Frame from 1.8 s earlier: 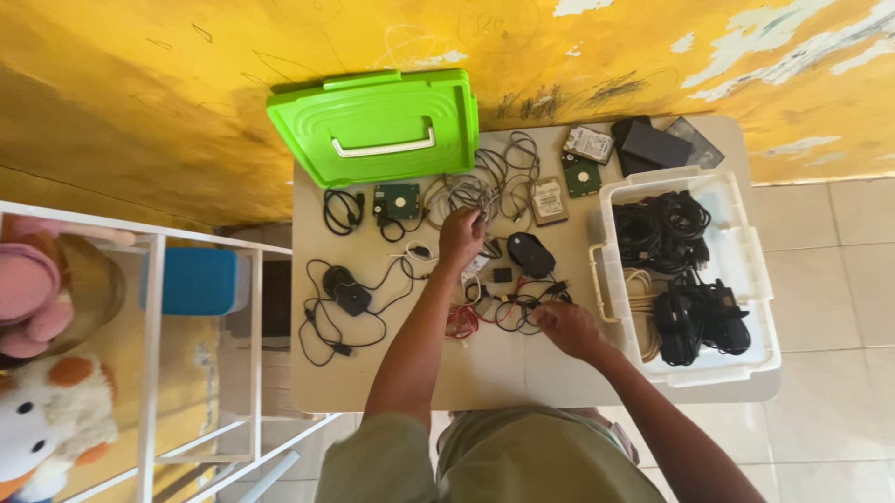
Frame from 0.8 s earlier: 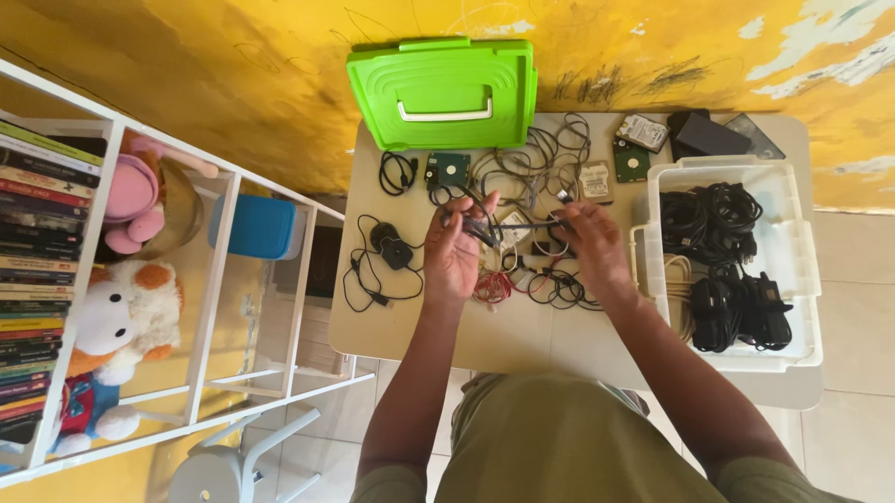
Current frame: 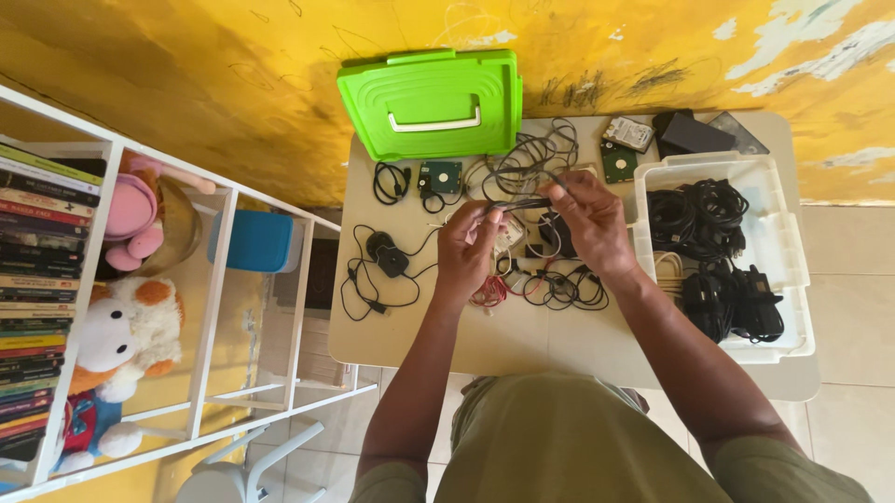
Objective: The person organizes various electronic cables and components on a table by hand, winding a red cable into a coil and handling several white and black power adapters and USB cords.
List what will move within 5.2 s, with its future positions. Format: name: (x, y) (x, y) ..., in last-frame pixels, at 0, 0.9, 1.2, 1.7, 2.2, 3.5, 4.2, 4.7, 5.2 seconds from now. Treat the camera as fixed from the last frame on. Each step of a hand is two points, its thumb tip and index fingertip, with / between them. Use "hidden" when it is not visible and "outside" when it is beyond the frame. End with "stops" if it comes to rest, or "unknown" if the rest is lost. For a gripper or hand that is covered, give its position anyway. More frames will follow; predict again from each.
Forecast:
flat black USB cable: (522, 200) (528, 192) (520, 192) (539, 181) (547, 181) (567, 225) (530, 221) (494, 207) (500, 207)
left hand: (500, 213)/(506, 209) (500, 222)/(509, 201) (523, 229)/(516, 225) (440, 212)/(446, 217) (442, 209)/(468, 212) (475, 226)/(464, 216) (513, 225)/(512, 219) (486, 212)/(484, 216) (478, 224)/(478, 222)
right hand: (551, 194)/(539, 188) (567, 195)/(555, 185) (540, 205)/(530, 192) (593, 177)/(583, 181) (588, 181)/(584, 188) (608, 168)/(565, 191) (541, 240)/(526, 204) (518, 231)/(516, 195) (535, 171)/(529, 166)

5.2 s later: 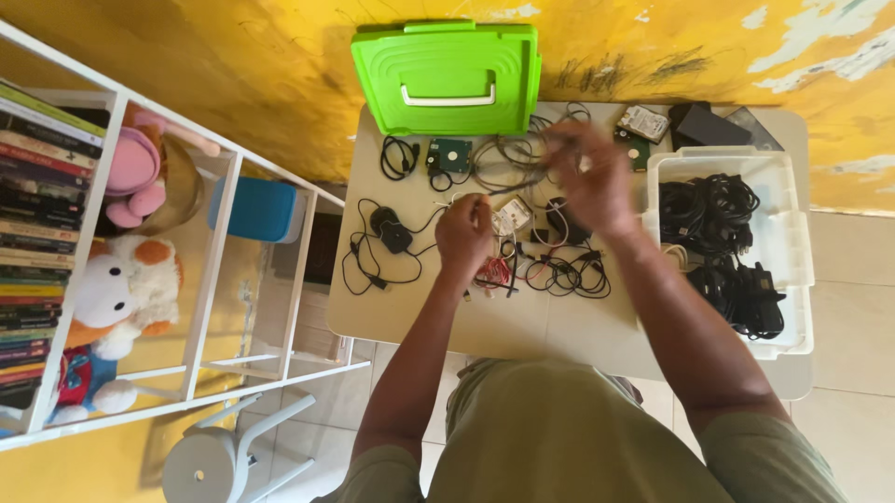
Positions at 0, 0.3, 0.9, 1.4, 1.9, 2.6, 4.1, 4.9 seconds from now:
flat black USB cable: (510, 184) (551, 163) (620, 156) (483, 123) (477, 115) (591, 153) (538, 181) (535, 196)
left hand: (485, 202)/(486, 200) (456, 195)/(464, 195) (428, 180)/(426, 198) (429, 136)/(443, 143) (409, 97)/(419, 100) (470, 180)/(480, 184) (509, 177)/(513, 184) (497, 180)/(505, 185)
right hand: (550, 148)/(543, 143) (729, 75)/(692, 92) (861, 84)/(763, 126) (659, 138)/(627, 146) (539, 267)/(537, 263) (756, 189)/(733, 186) (590, 211)/(569, 210) (586, 233)/(572, 234)

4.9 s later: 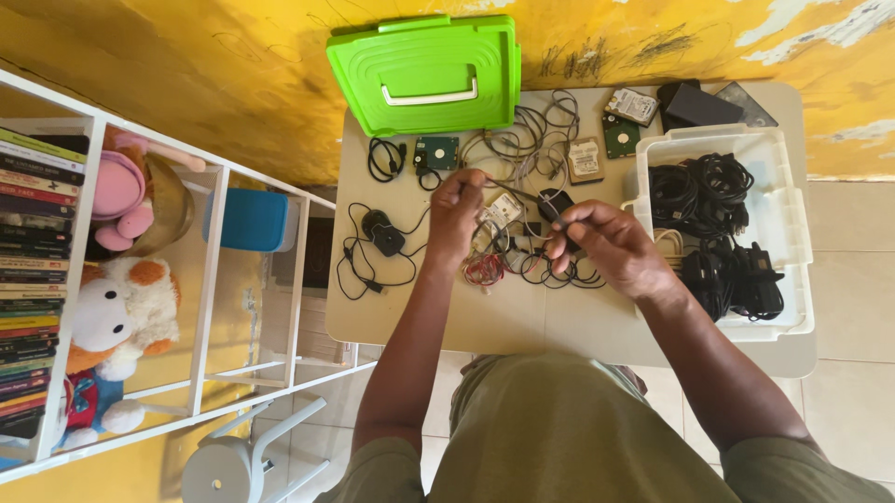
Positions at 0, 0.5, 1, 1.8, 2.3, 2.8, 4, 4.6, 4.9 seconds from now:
flat black USB cable: (520, 193) (537, 198) (554, 180) (587, 182) (601, 183) (596, 182) (561, 221) (593, 204) (583, 197)
left hand: (481, 179)/(490, 183) (513, 194)/(516, 195) (524, 195)/(529, 180) (556, 227)/(552, 220) (536, 231)/(542, 208) (539, 233)/(538, 226) (531, 220)/(531, 204) (550, 221)/(551, 217) (554, 219)/(541, 233)
right hand: (573, 229)/(559, 231) (586, 209)/(550, 222) (596, 184)/(581, 198) (634, 160)/(620, 156) (646, 151)/(633, 147) (638, 159)/(624, 161) (596, 215)/(576, 234) (607, 193)/(593, 213) (597, 198)/(583, 214)

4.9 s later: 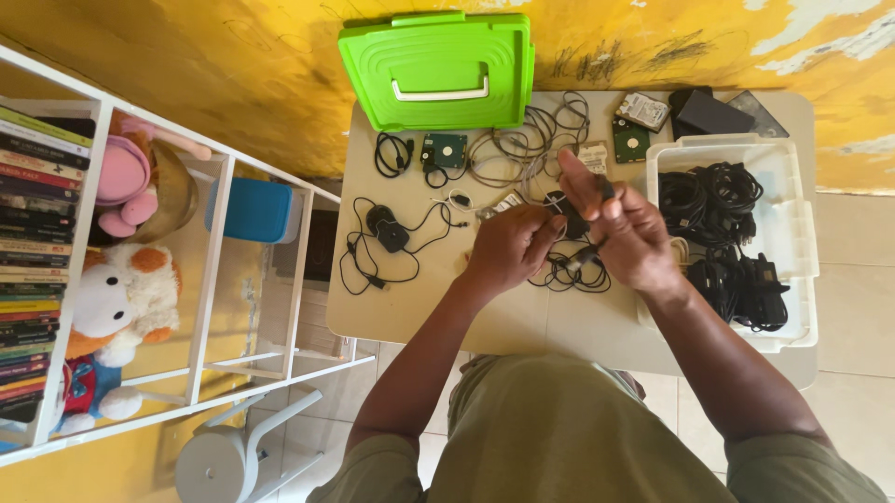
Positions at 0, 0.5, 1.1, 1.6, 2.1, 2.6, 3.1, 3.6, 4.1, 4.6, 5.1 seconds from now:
flat black USB cable: (594, 203) (565, 201) (599, 187) (553, 209) (538, 226) (522, 216) (565, 238) (587, 191) (603, 181) (551, 229) (530, 240)
left hand: (563, 223)/(550, 236) (551, 218)/(554, 238) (549, 225)/(550, 219) (528, 201)/(536, 210) (521, 197)/(546, 198) (455, 132)/(474, 127) (506, 195)/(545, 181) (531, 206)/(540, 198) (574, 233)/(585, 235) (545, 259)/(547, 263) (517, 231)/(527, 251)
right hand: (609, 204)/(594, 220) (552, 213)/(553, 207) (595, 184)/(593, 183) (561, 210)/(569, 207) (553, 211)/(556, 212) (553, 247)/(549, 265) (578, 232)/(570, 257) (633, 186)/(614, 209) (647, 149)/(625, 158) (552, 217)/(539, 211) (541, 259)/(543, 253)

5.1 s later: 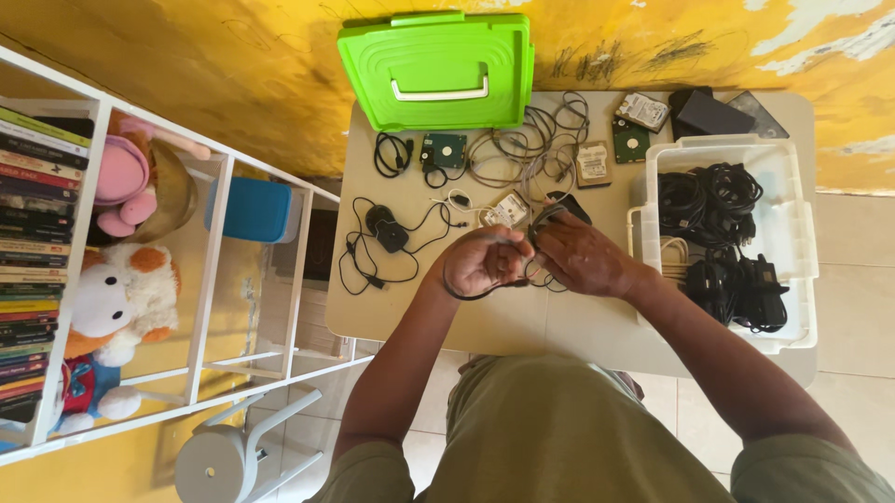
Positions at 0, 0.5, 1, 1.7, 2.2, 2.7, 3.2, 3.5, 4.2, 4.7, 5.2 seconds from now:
flat black USB cable: (529, 240) (524, 241) (569, 204) (593, 184) (549, 225) (537, 250) (563, 240) (562, 240) (550, 233) (552, 220) (566, 203)
left hand: (516, 231)/(525, 251) (468, 187)/(498, 173) (531, 223)/(541, 213) (544, 244)/(553, 267) (531, 239)/(532, 251) (521, 221)/(527, 208) (531, 214)/(542, 215) (534, 211)/(545, 208) (547, 244)/(549, 237) (544, 236)/(549, 236) (535, 237)/(530, 229)
right hand: (539, 260)/(542, 253) (546, 254)/(534, 272) (611, 196)/(588, 223) (592, 188)/(577, 187) (547, 244)/(545, 234) (554, 256)/(549, 279) (593, 223)/(582, 254) (585, 226)/(572, 256) (566, 221)/(558, 247) (571, 213)/(562, 237) (597, 181)/(578, 211)

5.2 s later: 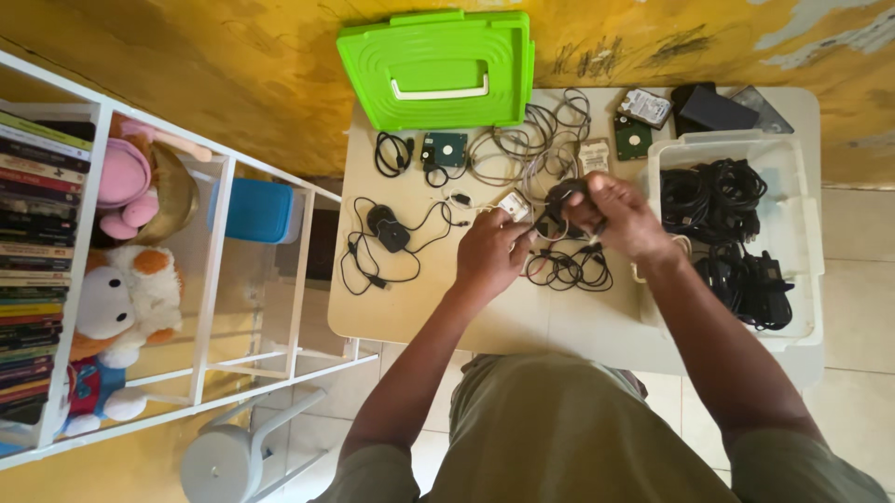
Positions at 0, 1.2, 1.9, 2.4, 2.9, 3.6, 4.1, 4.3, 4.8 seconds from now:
flat black USB cable: (565, 200) (544, 213) (535, 213) (530, 209) (522, 212) (534, 219) (521, 219) (528, 223) (558, 227)
left hand: (535, 234)/(530, 226) (518, 221)/(536, 222) (517, 217)/(523, 204) (507, 212)/(513, 205) (497, 210)/(501, 210) (528, 218)/(528, 196) (515, 205)/(516, 216) (514, 204)/(518, 216) (533, 212)/(555, 218)
right hand: (596, 178)/(578, 208) (571, 191)/(552, 219) (544, 212)/(544, 208) (541, 204)/(542, 196) (534, 215)/(531, 219) (539, 224)/(530, 210) (552, 221)/(542, 213) (539, 226)/(535, 211) (578, 224)/(578, 218)

